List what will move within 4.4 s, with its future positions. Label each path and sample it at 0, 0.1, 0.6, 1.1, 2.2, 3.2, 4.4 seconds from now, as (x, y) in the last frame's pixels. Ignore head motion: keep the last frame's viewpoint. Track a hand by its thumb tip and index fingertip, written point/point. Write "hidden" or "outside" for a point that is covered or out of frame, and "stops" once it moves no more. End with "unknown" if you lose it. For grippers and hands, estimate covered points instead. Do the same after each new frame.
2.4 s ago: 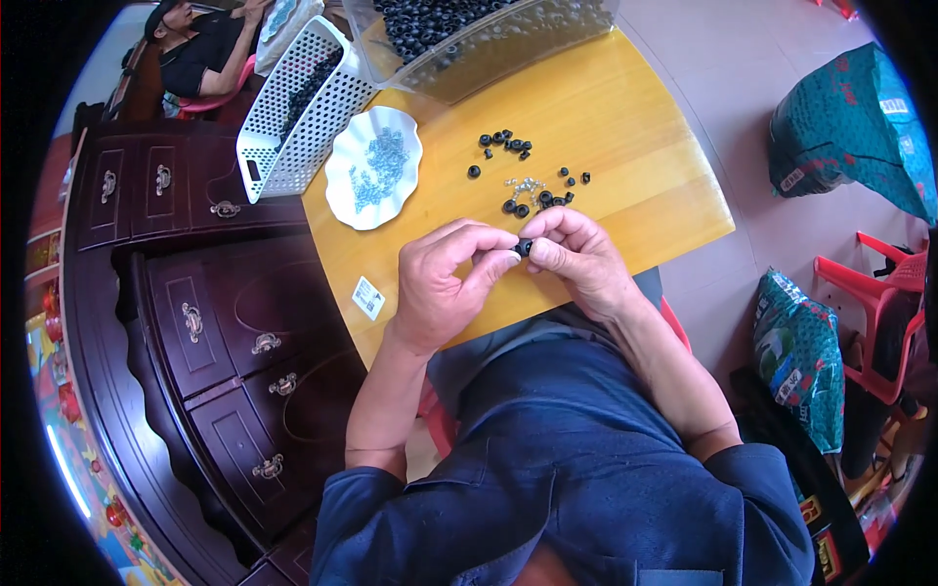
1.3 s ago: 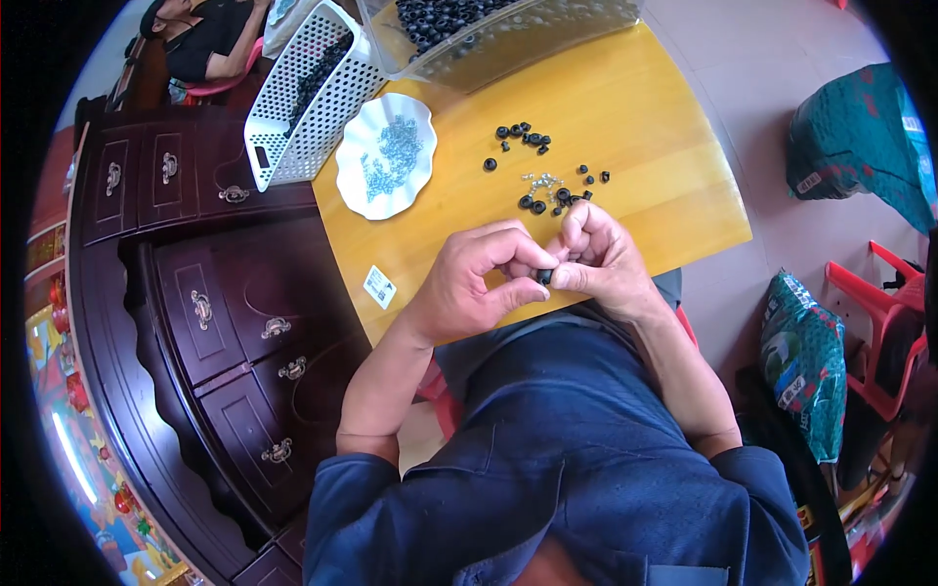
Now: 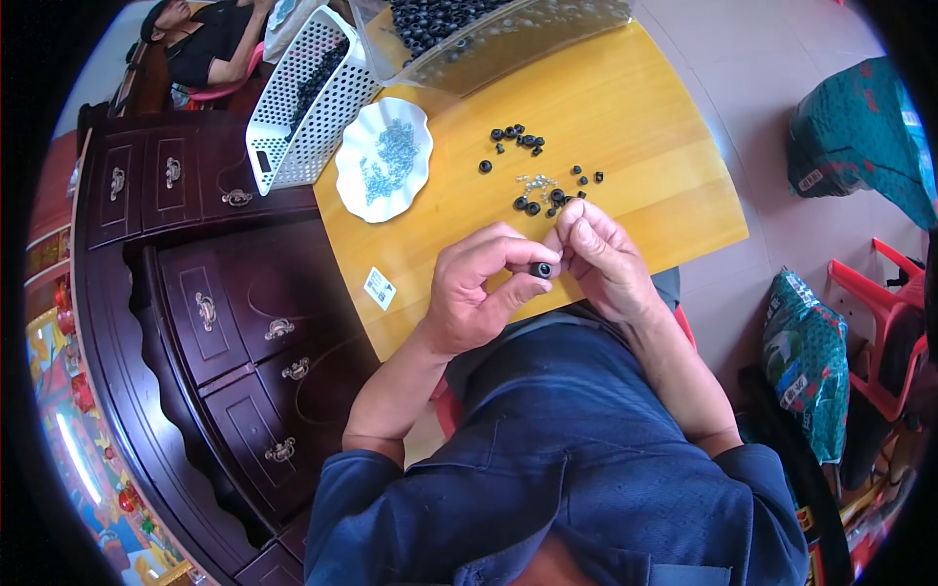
black plastic cord-lock barrel: (539, 270) (543, 274) (534, 292) (506, 236) hidden hidden hidden
black plastic cord-lock barrel: (485, 166) (485, 166) (485, 166) (485, 166) (481, 172) (540, 240) (534, 245)
tiny metal spring: hidden hidden hidden hidden hidden (520, 179) (529, 244)
left hand: (553, 285)/(549, 260) (553, 290)/(551, 263) (550, 312)/(544, 283) (504, 254)/(513, 225) (492, 183)/(487, 164) (517, 205)/(517, 185) (521, 246)/(521, 238)
right hand: (581, 219)/(563, 237) (581, 217)/(563, 236) (578, 216)/(563, 236) (579, 220)/(566, 233) (536, 252)/(539, 263) (556, 235)/(539, 236) (546, 238)/(535, 238)

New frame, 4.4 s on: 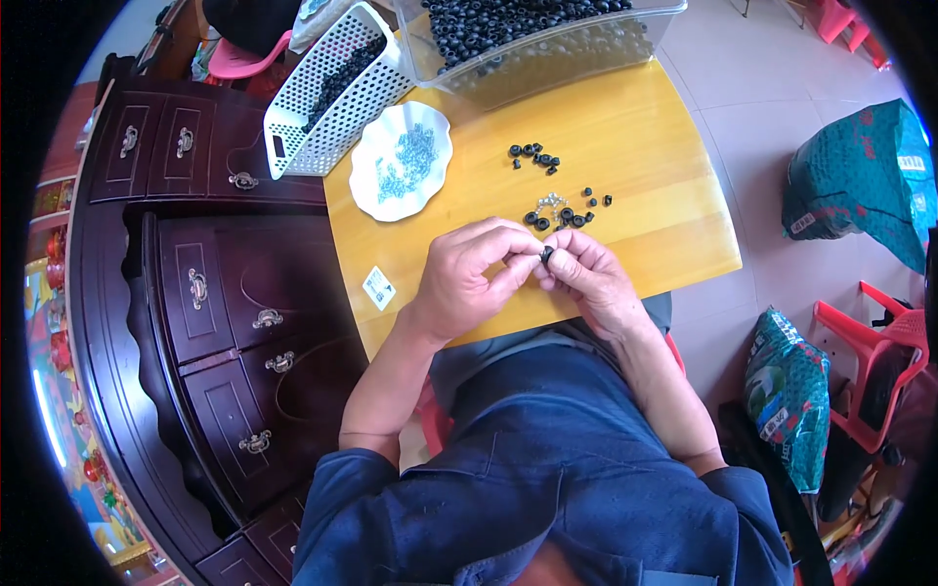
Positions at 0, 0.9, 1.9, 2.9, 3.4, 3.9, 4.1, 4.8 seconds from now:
black plastic cord-lock barrel: (547, 255) (543, 272) (548, 259) (546, 269) (546, 270) (548, 275) stops
small black plastic plunger: (516, 163) (516, 163) (513, 192) (540, 271) (542, 272) (542, 278) hidden hidden
left hand: (531, 256)/(533, 248) (525, 228)/(523, 221) (504, 195)/(505, 190) (528, 275)/(533, 263) (538, 279)/(533, 265) (541, 292)/(539, 273) (546, 296)/(551, 265) (547, 298)/(541, 282)
right hand: (554, 252)/(543, 251) (548, 275)/(540, 269) (554, 263)/(546, 256) (547, 274)/(538, 267) (551, 269)/(538, 269) (554, 269)/(541, 275) (554, 272)/(546, 288) (550, 275)/(546, 288)

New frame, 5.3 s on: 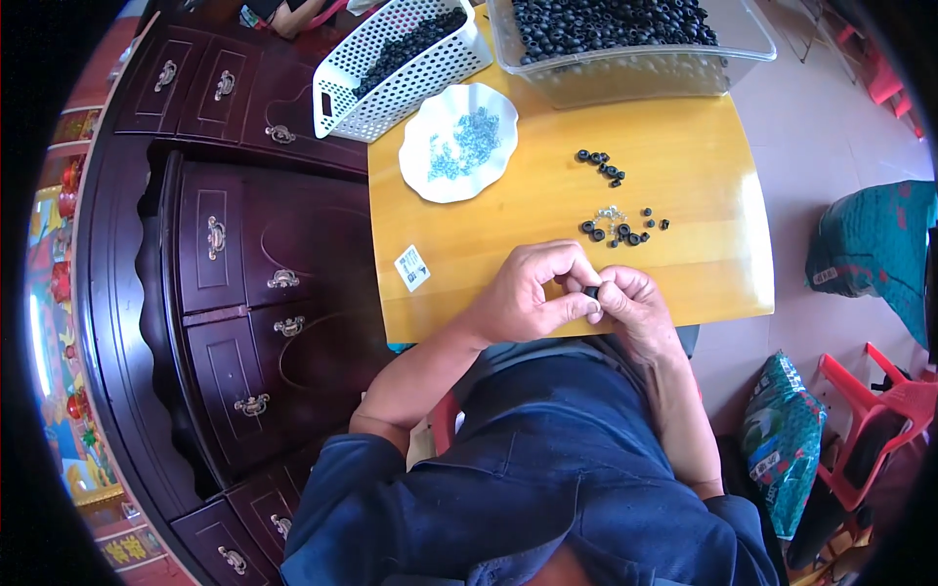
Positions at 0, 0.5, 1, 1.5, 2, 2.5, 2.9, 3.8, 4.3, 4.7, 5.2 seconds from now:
black plastic cord-lock barrel: (610, 171) (610, 171) (610, 171) (610, 171) (610, 171) (610, 171) (609, 170) (595, 263) (592, 273) stops
left hand: (595, 304)/(593, 295) (598, 304)/(593, 284) (595, 292)/(604, 274) (373, 91)/(373, 72) (550, 223)/(555, 205) (598, 211)/(604, 199) (603, 174)/(609, 161) (585, 270)/(596, 259) (593, 216)/(591, 207) (598, 214)/(593, 210) (574, 211)/(576, 208)
right hand: (603, 288)/(588, 295) (604, 306)/(596, 288) (607, 287)/(594, 285) (581, 290)/(573, 293) (566, 303)/(559, 307) (562, 344)/(560, 350) (567, 333)/(562, 340) (604, 262)/(576, 269) (600, 270)/(572, 273) (593, 276)/(565, 270) (588, 275)/(566, 263)

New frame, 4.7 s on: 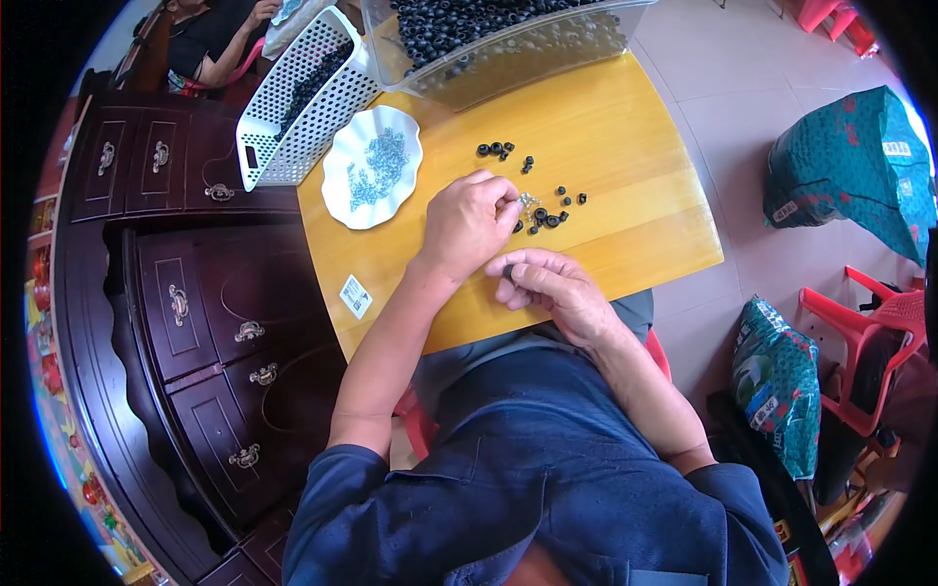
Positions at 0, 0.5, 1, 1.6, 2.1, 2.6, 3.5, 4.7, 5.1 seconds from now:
black plastic cord-lock barrel: (509, 271) (508, 265) (509, 266) (506, 265) (514, 256) stops
small black plastic plunger: (525, 168) (525, 168) (525, 168) (525, 168) (525, 168) (525, 168) (525, 168) (526, 168) (524, 187)
tiny metal spring: hidden hidden (508, 190) (527, 192) (492, 226) (509, 248) (510, 250) hidden hidden
left hand: (517, 205)/(511, 203) (489, 209)/(490, 205) (494, 187)/(498, 187) (518, 190)/(519, 189) (482, 226)/(486, 221) (503, 251)/(503, 243) (503, 249)/(505, 238) (529, 176)/(519, 170) (510, 180)/(503, 174)
right hand: (518, 268)/(491, 268) (511, 268)/(491, 262) (513, 267)/(492, 260) (511, 266)/(490, 261) (519, 258)/(500, 243) (531, 248)/(515, 235) (519, 256)/(510, 240) (521, 264)/(512, 242) (526, 261)/(516, 242)

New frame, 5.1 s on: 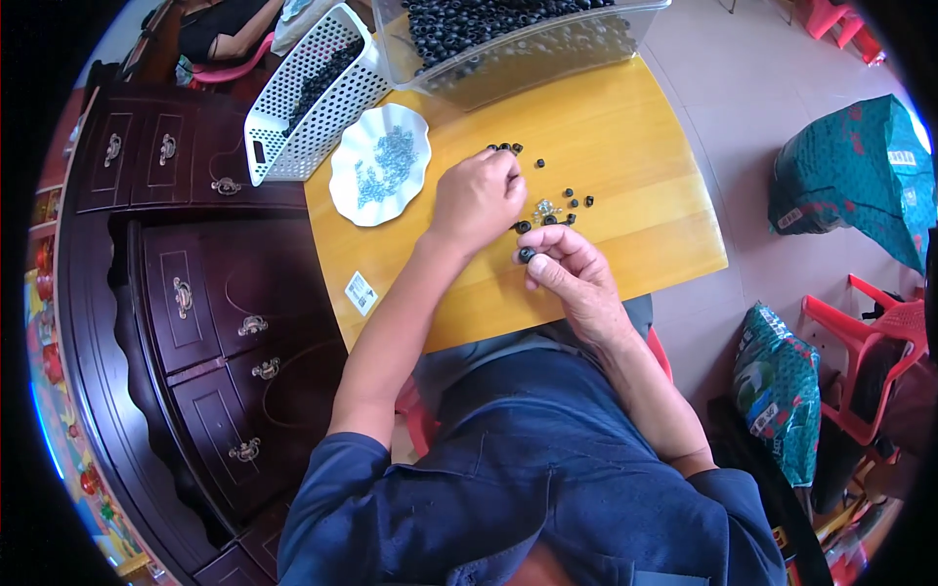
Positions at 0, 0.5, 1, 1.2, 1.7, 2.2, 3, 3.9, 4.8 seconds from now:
black plastic cord-lock barrel: (526, 253) (529, 250) (530, 253) (529, 254) (527, 265) (525, 273) (526, 283) hidden hidden
small black plastic plunger: (531, 188) (527, 218) (521, 255) (521, 258) (520, 271) hidden hidden hidden hidden
left hand: (518, 180)/(510, 174) (483, 233)/(490, 223) (514, 259)/(517, 246) (517, 262)/(517, 248) (518, 279)/(519, 255) (528, 293)/(530, 263) (534, 294)/(535, 274) (289, 129)/(281, 112) (488, 168)/(483, 158)
right hand: (532, 262)/(522, 242) (537, 254)/(525, 234) (539, 256)/(531, 239) (539, 257)/(533, 242) (538, 263)/(533, 248) (539, 265)/(545, 250) (540, 280)/(557, 263) (529, 280)/(536, 273) (518, 282)/(521, 280)

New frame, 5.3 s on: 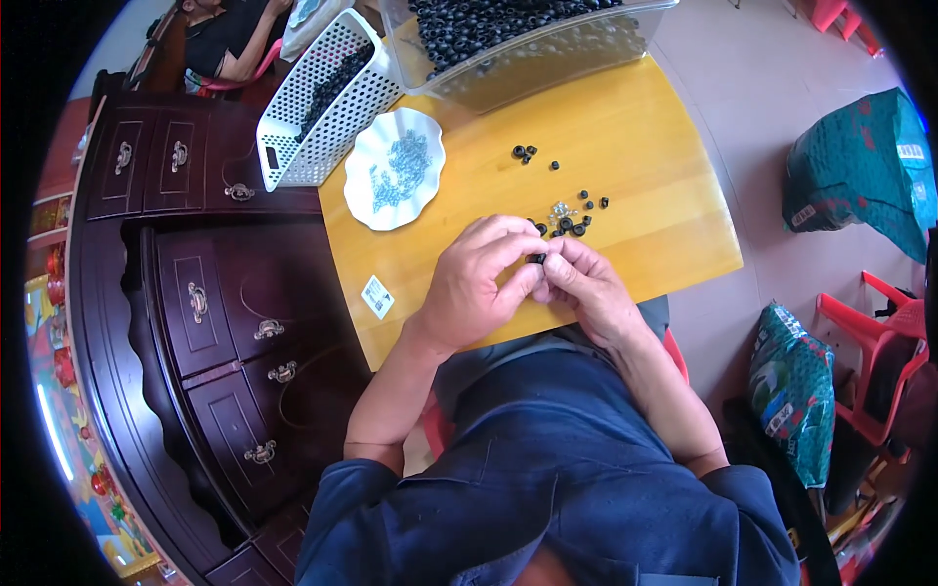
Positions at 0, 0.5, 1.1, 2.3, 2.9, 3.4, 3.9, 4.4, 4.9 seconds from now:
black plastic cord-lock barrel: (536, 258) (530, 295) (530, 286) (567, 251) (561, 249) (547, 254) (542, 257) (546, 259) (554, 258)
left hand: (533, 267)/(540, 249) (543, 227)/(538, 214) (549, 222)/(543, 215) (577, 312)/(582, 299) (531, 263)/(526, 251) (525, 260)/(528, 245) (526, 258)/(530, 248) (532, 263)/(534, 253) (539, 264)/(547, 247)
right hand: (553, 255)/(536, 259) (537, 286)/(519, 292) (537, 284)/(516, 292) (580, 249)/(562, 242) (575, 250)/(553, 237) (552, 261)/(539, 243) (546, 266)/(539, 249) (542, 267)/(540, 247) (553, 262)/(546, 245)

